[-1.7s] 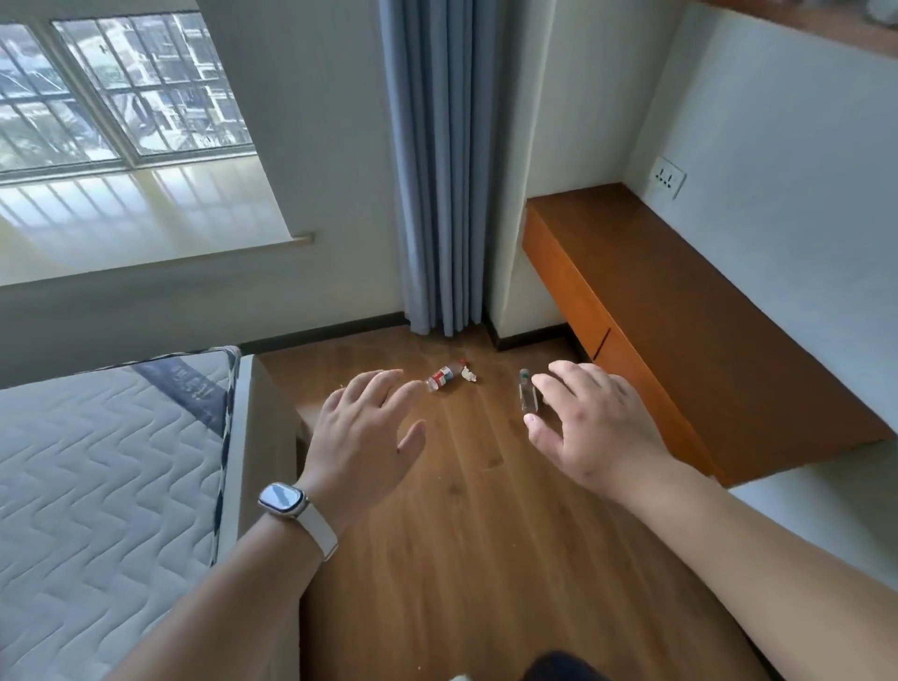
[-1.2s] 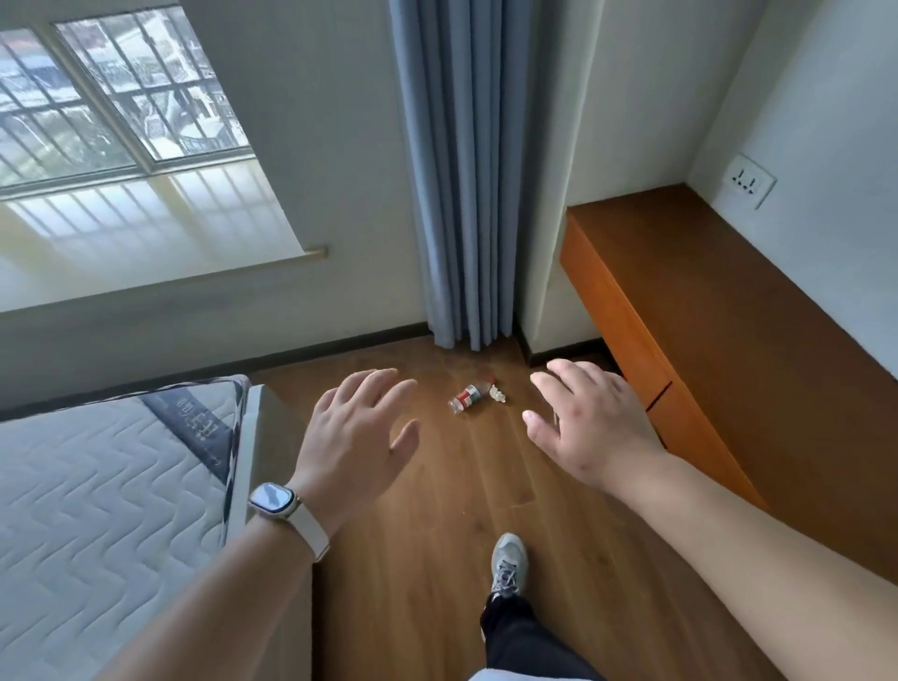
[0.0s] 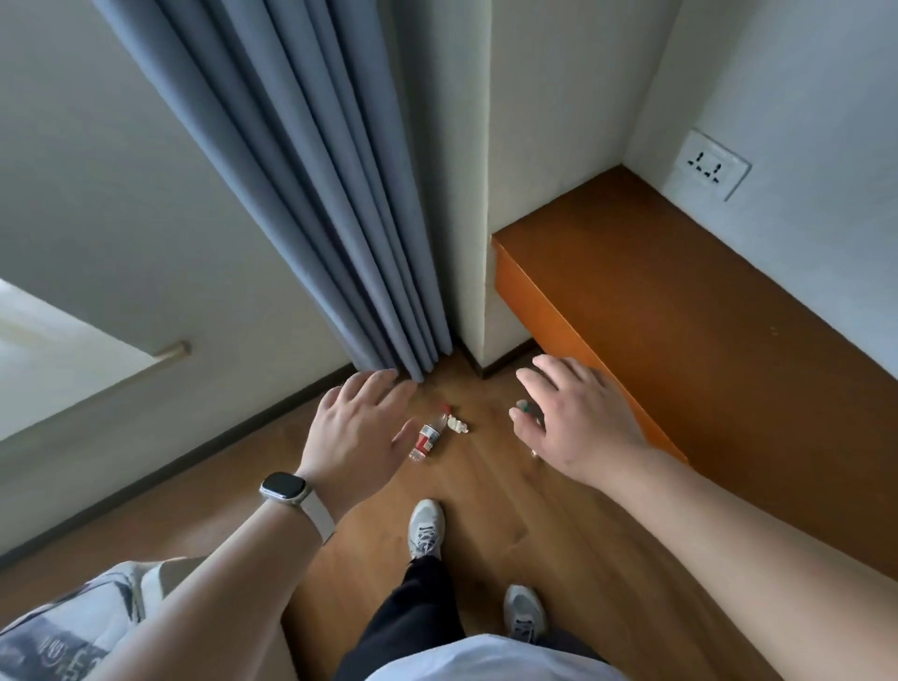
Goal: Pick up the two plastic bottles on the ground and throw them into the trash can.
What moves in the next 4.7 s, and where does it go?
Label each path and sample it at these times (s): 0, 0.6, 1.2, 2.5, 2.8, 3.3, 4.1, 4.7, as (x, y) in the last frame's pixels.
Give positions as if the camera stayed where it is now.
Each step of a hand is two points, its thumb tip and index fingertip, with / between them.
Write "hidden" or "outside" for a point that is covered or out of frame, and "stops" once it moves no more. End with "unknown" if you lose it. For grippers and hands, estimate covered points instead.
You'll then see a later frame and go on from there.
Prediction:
clear water bottle with red cap: (428, 438) (428, 438) (428, 438) (442, 432) (442, 407) (456, 332) (609, 287) outside
clear bottle with white cap and green neck label: (526, 413) (526, 413) (526, 413) (516, 438) (516, 417) (567, 343) (756, 412) outside
left hand: (412, 424)/(405, 389) (422, 383)/(420, 367) (441, 433)/(437, 424) (450, 444)/(437, 424) (452, 422)/(439, 401) (471, 353)/(453, 318) (592, 322)/(612, 252) outside
right hand: (517, 410)/(525, 380) (468, 399)/(483, 392) (499, 434)/(508, 423) (512, 447)/(527, 426) (509, 430)/(532, 404) (559, 368)/(601, 326) (689, 434)/(854, 416) unknown

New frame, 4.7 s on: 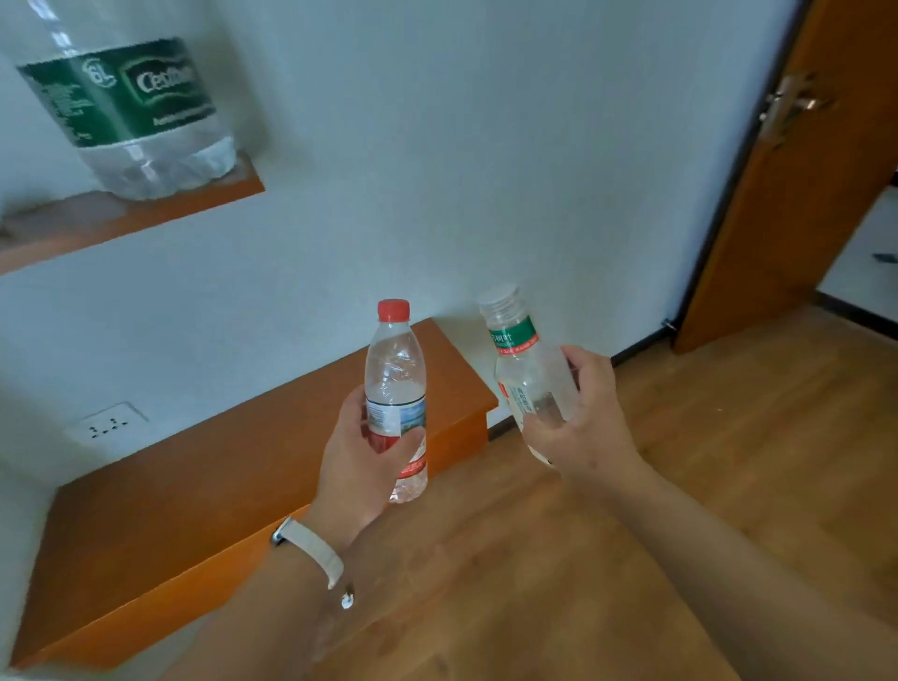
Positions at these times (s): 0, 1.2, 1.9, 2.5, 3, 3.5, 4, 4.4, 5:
clear water bottle with red cap: (397, 403) (840, 242) (864, 189) outside outside outside outside outside outside
clear bottle with white cap and green neck label: (533, 376) outside outside outside outside outside outside outside outside
left hand: (421, 432)/(384, 383) (843, 269)/(831, 233) (864, 213)/(862, 193) outside outside outside outside outside outside
right hand: (518, 419)/(551, 351) outside outside outside outside outside outside outside outside

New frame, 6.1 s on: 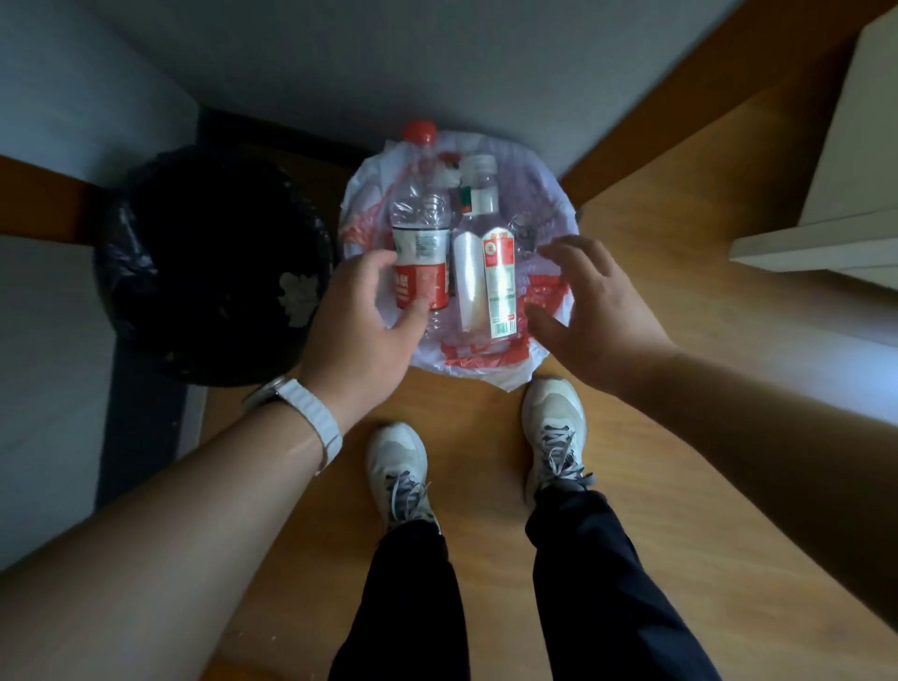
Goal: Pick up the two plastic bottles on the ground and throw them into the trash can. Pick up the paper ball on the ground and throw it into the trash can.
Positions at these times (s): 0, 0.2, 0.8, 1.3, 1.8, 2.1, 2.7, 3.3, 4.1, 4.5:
left hand: (425, 298)/(400, 259) (401, 301)/(379, 243) unknown
right hand: (527, 309)/(542, 251) (541, 298)/(554, 225) unknown

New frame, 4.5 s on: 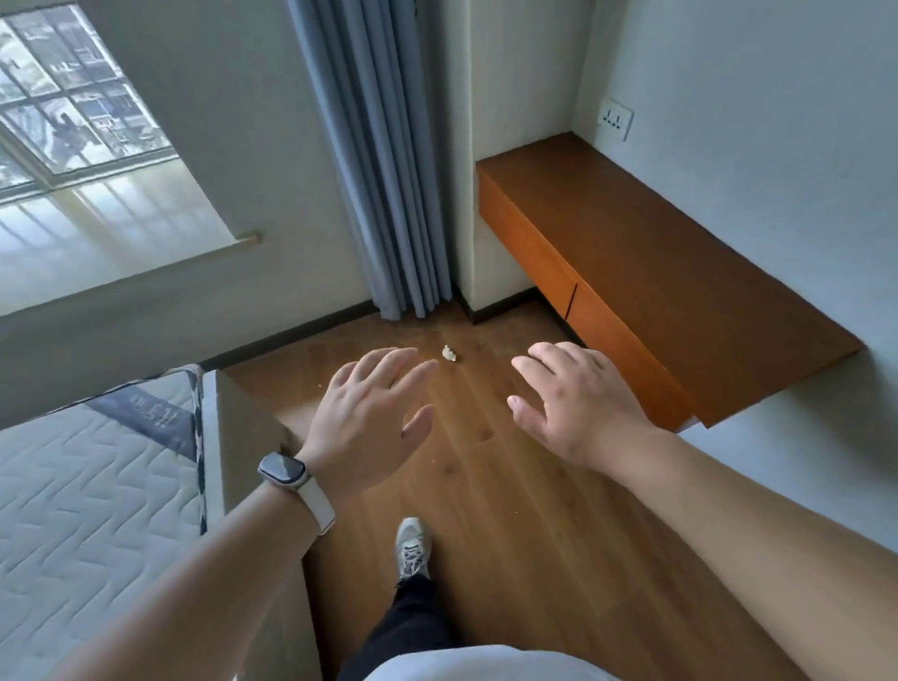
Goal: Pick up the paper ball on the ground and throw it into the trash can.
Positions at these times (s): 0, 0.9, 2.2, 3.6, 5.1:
larger crumpled off-white paper ball: (449, 352) (449, 352) (449, 352) (469, 357) (430, 227)
smaller crumpled white paper ball: (529, 364) (529, 364) (529, 364) (527, 365) (475, 239)
left hand: (427, 410)/(427, 366) (396, 244)/(403, 229) (447, 250)/(448, 240) (467, 358)/(469, 352) (432, 224)/(431, 221)
right hand: (516, 395)/(523, 368) (455, 251)/(473, 245) (473, 246)/(481, 249) (519, 366)/(526, 358) (470, 237)/(472, 232)

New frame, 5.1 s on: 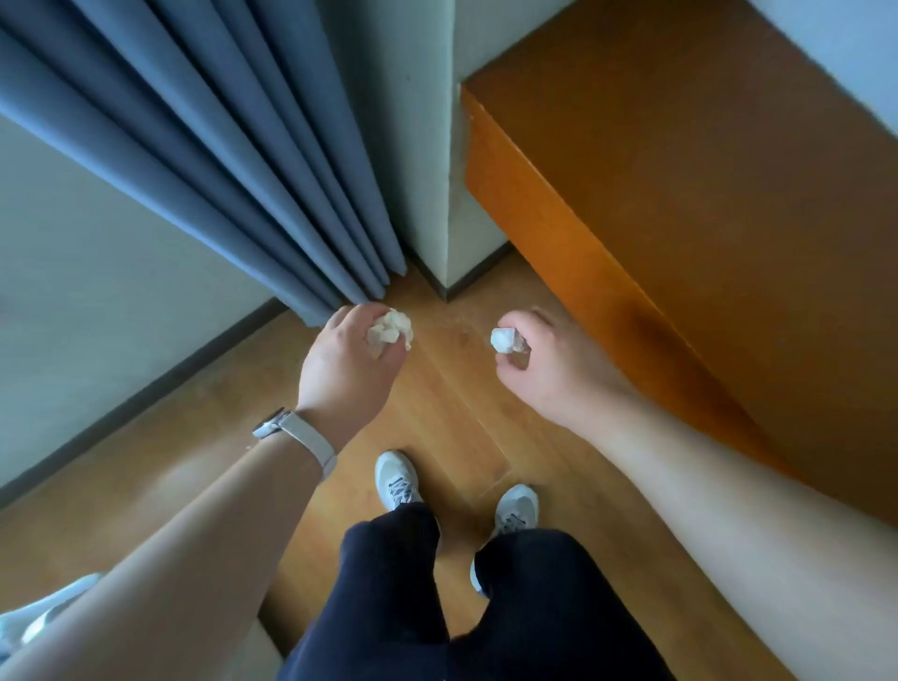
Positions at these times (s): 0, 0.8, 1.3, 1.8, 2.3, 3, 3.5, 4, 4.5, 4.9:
larger crumpled off-white paper ball: (391, 329) outside outside outside hidden hidden hidden hidden hidden hidden
smaller crumpled white paper ball: (507, 340) outside outside hidden hidden hidden hidden hidden hidden hidden
left hand: (398, 333)/(389, 310) outside outside unknown
right hand: (501, 355)/(500, 331) outside outside unknown

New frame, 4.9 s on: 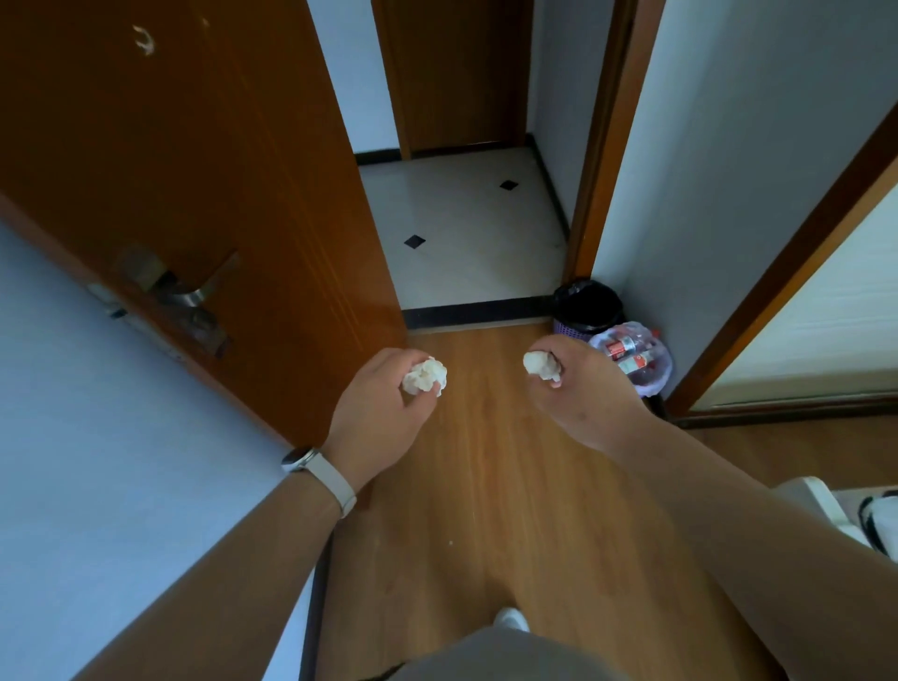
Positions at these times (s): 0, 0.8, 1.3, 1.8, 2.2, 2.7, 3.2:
larger crumpled off-white paper ball: (427, 376) (471, 222) (499, 183) (576, 177) (601, 195) (588, 260) (588, 298)
smaller crumpled white paper ball: (542, 365) (545, 242) (559, 200) (624, 196) (638, 212) (617, 271) (602, 307)
left hand: (437, 383)/(430, 359) (475, 226)/(477, 215) (500, 186)/(504, 179) (578, 179)/(581, 176) (602, 197)/(606, 193) (588, 260)/(591, 259) (588, 298)/(590, 296)
right hand: (535, 379)/(531, 357) (537, 247)/(539, 235) (550, 201)/(558, 195) (620, 196)/(622, 191) (635, 212)/(635, 209) (615, 272)/(617, 269) (604, 309)/(610, 305)

